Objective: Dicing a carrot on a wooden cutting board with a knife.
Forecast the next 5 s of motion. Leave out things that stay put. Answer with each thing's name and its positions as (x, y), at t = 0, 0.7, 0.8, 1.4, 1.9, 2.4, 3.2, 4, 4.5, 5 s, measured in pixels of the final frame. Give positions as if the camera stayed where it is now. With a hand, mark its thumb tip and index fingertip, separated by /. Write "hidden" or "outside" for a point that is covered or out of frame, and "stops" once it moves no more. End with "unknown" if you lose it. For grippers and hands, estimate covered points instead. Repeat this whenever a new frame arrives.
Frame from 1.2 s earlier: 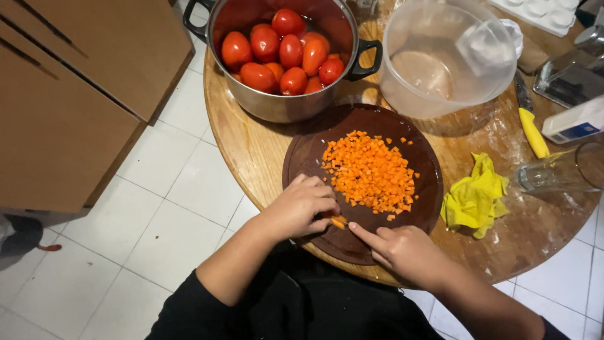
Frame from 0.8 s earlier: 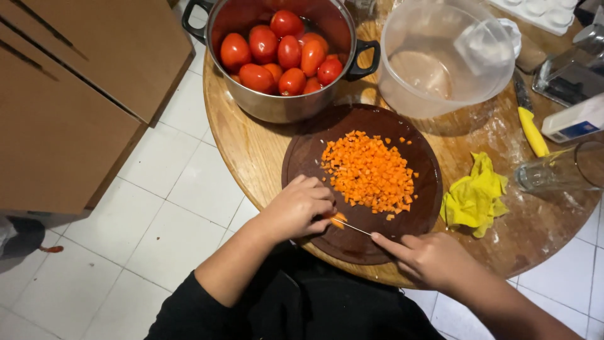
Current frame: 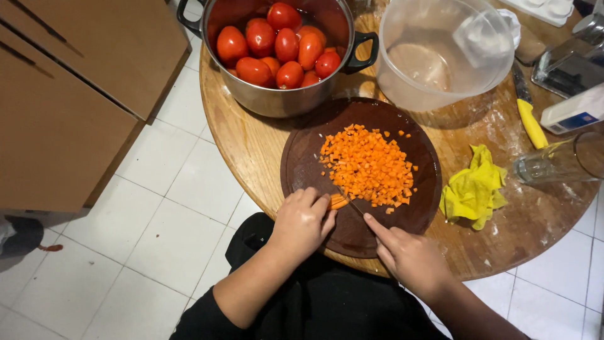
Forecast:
small kitchen knife: (355, 208) (339, 193) (346, 200) (346, 205) (343, 194) (339, 207) (333, 204) (341, 210) (347, 207) (366, 209)
left hand: (333, 214)/(326, 199) (331, 211)/(328, 206) (331, 212)/(327, 207) (334, 210)/(329, 207) (334, 210)/(329, 201) (331, 214)/(329, 208) (330, 214)/(328, 209) (319, 215)/(314, 206) (331, 217)/(329, 202) (364, 241)/(357, 196)
right hand: (378, 247)/(367, 216) (360, 232)/(351, 203) (365, 239)/(356, 208) (364, 244)/(355, 212) (363, 232)/(353, 203) (358, 244)/(348, 215) (351, 244)/(342, 214) (362, 243)/(350, 216) (370, 241)/(358, 214) (392, 249)/(379, 224)

